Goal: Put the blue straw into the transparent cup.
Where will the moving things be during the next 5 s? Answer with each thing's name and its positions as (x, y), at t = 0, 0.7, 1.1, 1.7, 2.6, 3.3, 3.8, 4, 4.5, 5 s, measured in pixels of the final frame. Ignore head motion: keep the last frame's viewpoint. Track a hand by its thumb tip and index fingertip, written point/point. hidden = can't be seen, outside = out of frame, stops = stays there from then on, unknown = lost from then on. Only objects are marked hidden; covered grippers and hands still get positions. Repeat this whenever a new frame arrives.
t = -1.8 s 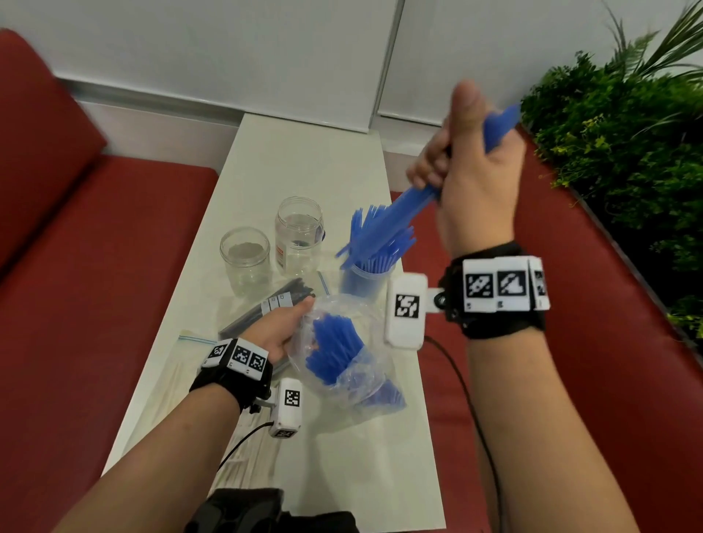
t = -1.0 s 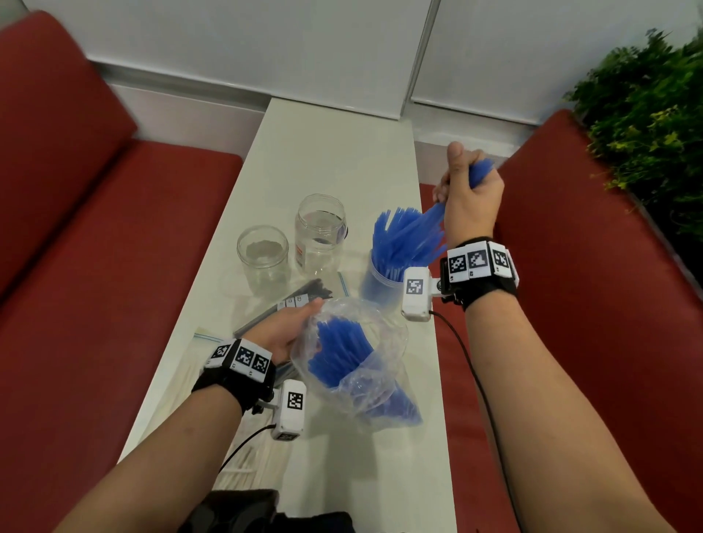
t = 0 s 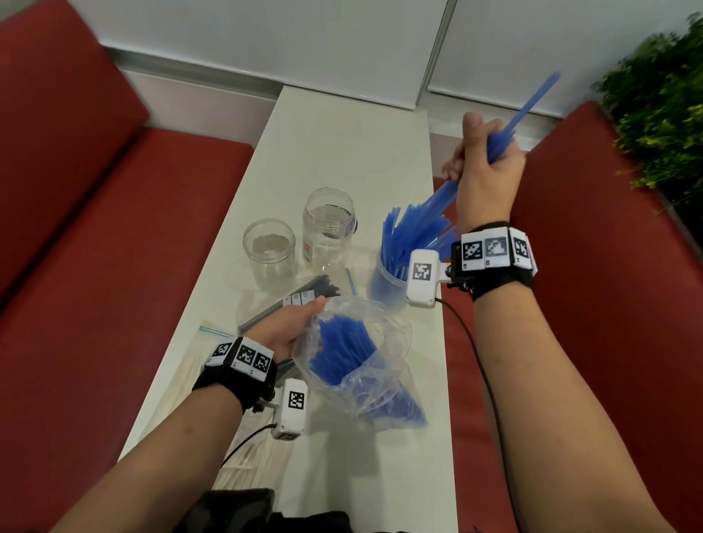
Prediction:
clear plastic bag: (358, 362) (359, 364) (357, 365) (359, 364) (344, 364) (344, 370) (361, 374) (359, 373) (354, 366) (357, 364)
bunch of blue straws: (459, 182) (441, 214) hidden hidden hidden hidden hidden hidden hidden hidden
bunch of blue straws: hidden hidden hidden hidden hidden (383, 337) (490, 245) (460, 239) (438, 238) hidden
right hand: (466, 114)/(470, 148) (454, 143)/(451, 134) (390, 216)/(409, 195) (393, 219)/(424, 195) (360, 361)/(366, 354) (356, 311)/(365, 320) (493, 176)/(498, 209) (459, 189)/(464, 210) (430, 205)/(435, 221) (416, 194)/(416, 182)

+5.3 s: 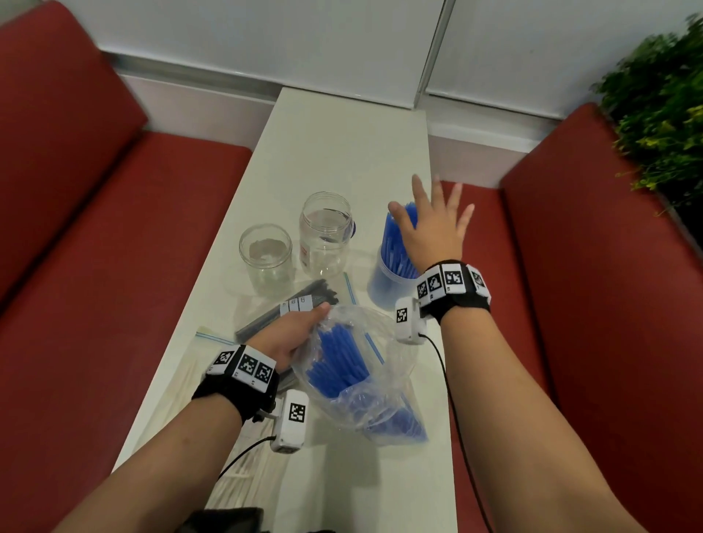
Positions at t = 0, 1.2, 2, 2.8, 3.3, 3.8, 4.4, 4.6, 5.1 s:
bunch of blue straws: hidden (348, 351) (374, 336) (376, 337) (450, 238) (441, 218) hidden hidden hidden
right hand: (393, 202)/(415, 177) (331, 372)/(347, 338) (358, 320)/(362, 311) (355, 320)/(359, 321) (450, 191)/(452, 202) (435, 179)/(440, 184) (409, 197)/(410, 177) (382, 232)/(399, 206) (412, 238)/(404, 234)

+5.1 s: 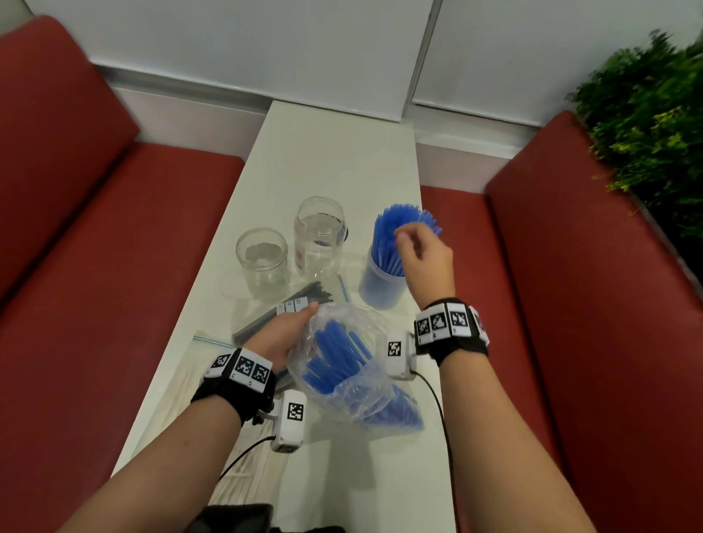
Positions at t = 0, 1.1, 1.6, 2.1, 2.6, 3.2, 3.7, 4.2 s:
clear plastic bag: (351, 368) (343, 374) (354, 386) (352, 373) (350, 370) (352, 372) (353, 372) (345, 355)
bunch of blue straws: hidden (374, 332) (413, 272) (443, 209) (414, 232) hidden hidden hidden
left hand: (319, 304)/(331, 322) (334, 315)/(346, 330) (336, 318)/(346, 333) (327, 310)/(340, 324) (326, 308)/(338, 323) (328, 307)/(339, 322) (333, 309)/(344, 322) (329, 298)/(352, 313)
right hand: (403, 236)/(395, 233) (350, 293)/(364, 306) (409, 220)/(410, 241) (439, 159)/(447, 184) (400, 216)/(411, 211) (391, 211)/(412, 190) (411, 219)/(432, 210) (363, 354)/(367, 335)

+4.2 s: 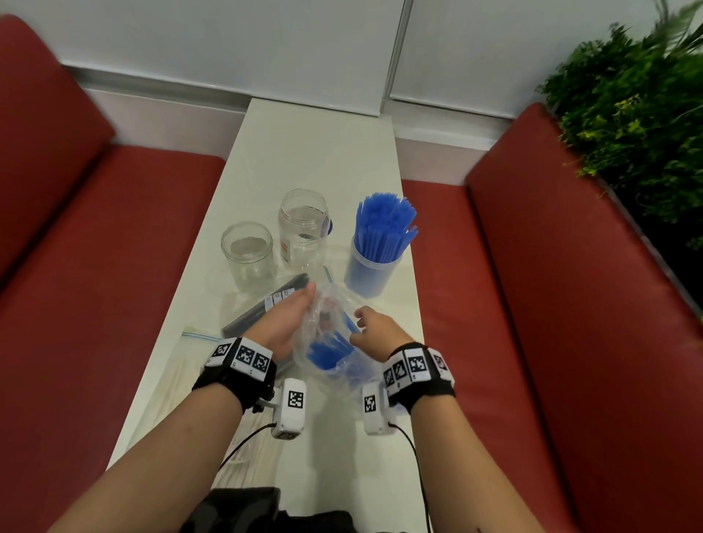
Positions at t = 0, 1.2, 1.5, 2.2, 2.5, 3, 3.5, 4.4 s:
bunch of blue straws: hidden (367, 342) (376, 341) (355, 354) (351, 355) (355, 353) (349, 347) (339, 311)
left hand: (316, 285)/(338, 298) (333, 314)/(343, 323) (321, 305)/(332, 314) (322, 337)/(318, 334) (322, 328)/(329, 326) (322, 326)/(326, 325) (318, 309)/(318, 326) (310, 308)/(313, 319)
right hand: (351, 337)/(355, 319) (362, 351)/(364, 343) (372, 345)/(368, 340) (357, 345)/(344, 328) (353, 353)/(339, 333) (353, 351)/(348, 349) (336, 344)/(341, 350) (323, 308)/(331, 309)

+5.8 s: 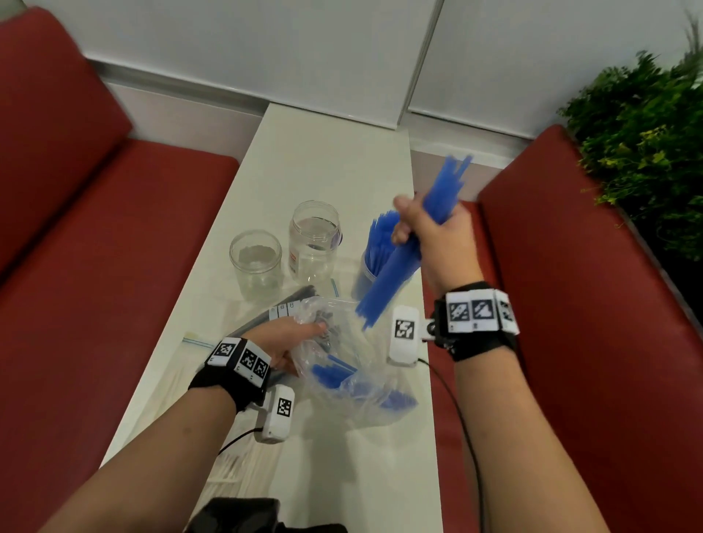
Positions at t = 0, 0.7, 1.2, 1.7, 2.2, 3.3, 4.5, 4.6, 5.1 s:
clear plastic bag: (349, 365) (353, 359) (352, 364) (353, 365) (353, 364) (343, 351) (347, 356) (349, 358) (363, 365)
bunch of blue straws: (413, 242) (433, 211) (408, 240) hidden hidden hidden hidden hidden hidden
bunch of blue straws: hidden hidden hidden hidden hidden (345, 370) (388, 308) (399, 297) (494, 227)
left hand: (328, 327)/(323, 336) (327, 328)/(320, 337) (327, 334)/(322, 342) (328, 336)/(322, 342) (330, 334)/(326, 338) (317, 319)/(325, 318) (328, 325)/(332, 322) stops
right hand: (395, 199)/(410, 216) (412, 175)/(422, 192) (416, 170)/(417, 155) (361, 246)/(388, 206) (379, 231)/(387, 203) (345, 382)/(347, 374) (377, 271)/(377, 284) (392, 258)/(393, 265) (514, 171)/(507, 197)

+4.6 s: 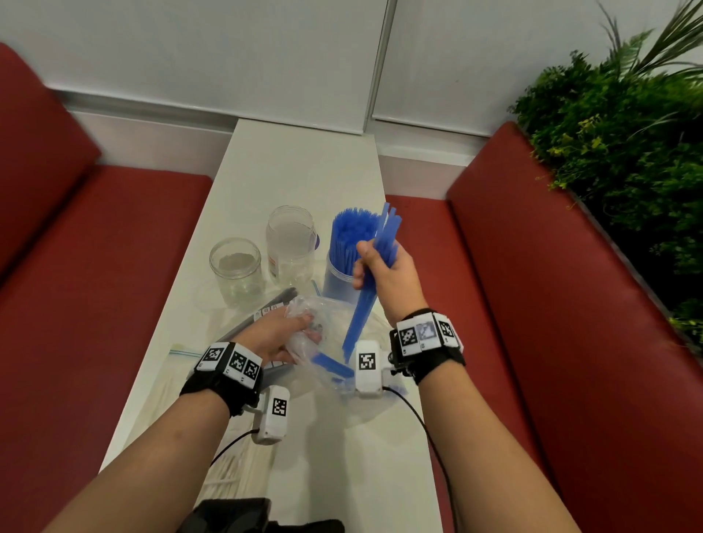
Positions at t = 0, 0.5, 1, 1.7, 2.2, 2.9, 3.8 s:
clear plastic bag: (333, 347) (347, 352) (346, 344) (347, 347) (345, 348) (335, 345) (344, 340)
bunch of blue straws: (371, 280) (447, 209) (420, 186) hidden hidden hidden hidden
bunch of blue straws: (345, 373) (354, 376) (356, 369) (358, 373) (356, 375) (332, 376) (331, 369)
left hand: (312, 317)/(316, 317) (313, 314)/(316, 313) (311, 307)/(315, 311) (314, 310)/(318, 317) (311, 312)/(314, 318) (314, 326)/(306, 297) (325, 342)/(328, 317)
right hand: (360, 245)/(363, 252) (457, 158)/(454, 181) (423, 148)/(417, 171) (365, 175)/(361, 168) (347, 222)/(368, 206) (334, 403)/(338, 373) (332, 382)/(334, 371)

